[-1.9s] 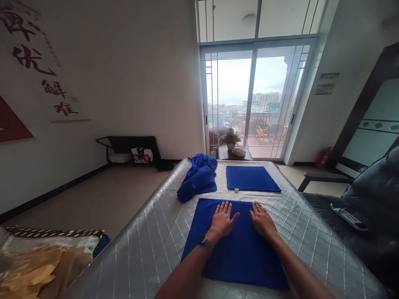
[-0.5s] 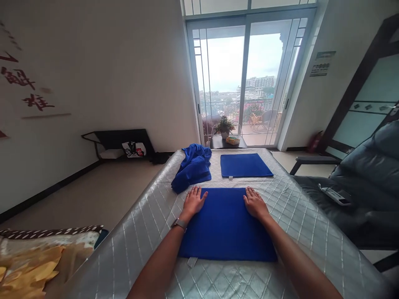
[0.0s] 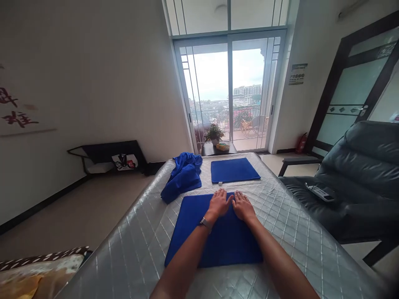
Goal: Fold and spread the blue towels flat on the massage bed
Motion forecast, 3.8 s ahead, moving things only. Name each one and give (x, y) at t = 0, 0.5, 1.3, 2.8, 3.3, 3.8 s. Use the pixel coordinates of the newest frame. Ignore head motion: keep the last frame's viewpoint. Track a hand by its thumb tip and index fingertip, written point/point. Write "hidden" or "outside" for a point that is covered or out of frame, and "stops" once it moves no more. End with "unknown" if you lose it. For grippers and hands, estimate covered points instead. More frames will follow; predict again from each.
left hand: (229, 198)/(224, 192) (199, 202)/(192, 196) unknown
right hand: (234, 203)/(234, 193) (233, 202)/(235, 193) (217, 282)/(218, 253) (233, 202)/(235, 193) stops

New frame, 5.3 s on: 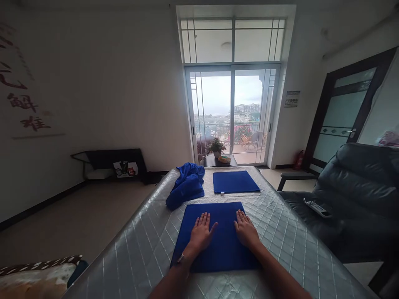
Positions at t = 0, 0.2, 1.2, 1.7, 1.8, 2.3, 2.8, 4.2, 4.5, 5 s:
left hand: (215, 223)/(210, 214) (191, 233)/(184, 223) (189, 261)/(187, 242) (219, 267)/(221, 246) (241, 265)/(240, 243) (198, 261)/(196, 239) (190, 266)/(188, 245) (196, 240)/(190, 225) (192, 227)/(186, 216) (233, 220)/(231, 211)
right hand: (235, 221)/(237, 212) (236, 221)/(236, 211) (241, 251)/(243, 235) (245, 259)/(245, 240) (244, 258)/(245, 240) (244, 260)/(246, 241) (238, 234)/(240, 222) (235, 221)/(237, 212) (233, 218)/(238, 209) (236, 220)/(238, 210)

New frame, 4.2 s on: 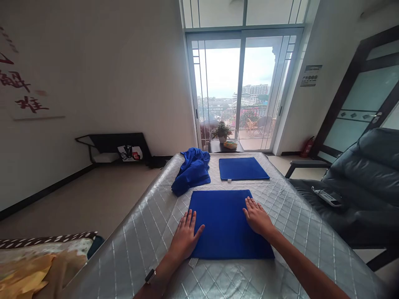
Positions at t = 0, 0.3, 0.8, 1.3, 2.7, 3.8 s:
left hand: (203, 228)/(196, 212) (199, 215)/(192, 204) (242, 209)/(239, 199) (206, 206)/(199, 198) (203, 198)/(194, 192) (207, 222)/(202, 210)

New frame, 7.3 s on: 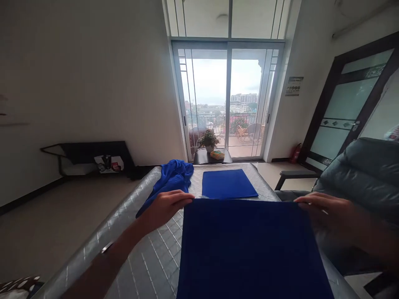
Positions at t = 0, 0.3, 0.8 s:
blue towel: (249, 253) (233, 171) (229, 182)
left hand: (191, 200)/(196, 198) (199, 154)/(201, 155) (208, 197)/(209, 198)

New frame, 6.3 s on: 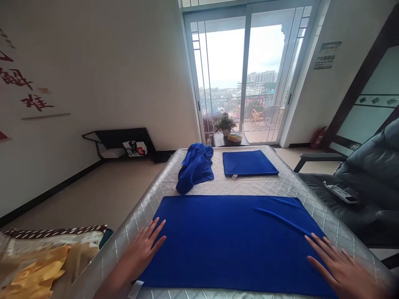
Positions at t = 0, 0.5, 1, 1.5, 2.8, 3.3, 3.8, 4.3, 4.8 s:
left hand: (164, 237)/(167, 221) (183, 188)/(188, 182) (230, 213)/(233, 201) (184, 205)/(182, 195) (177, 206)/(174, 196) (227, 208)/(228, 199) (177, 203)/(174, 195) (193, 203)/(189, 193) (196, 223)/(195, 209)

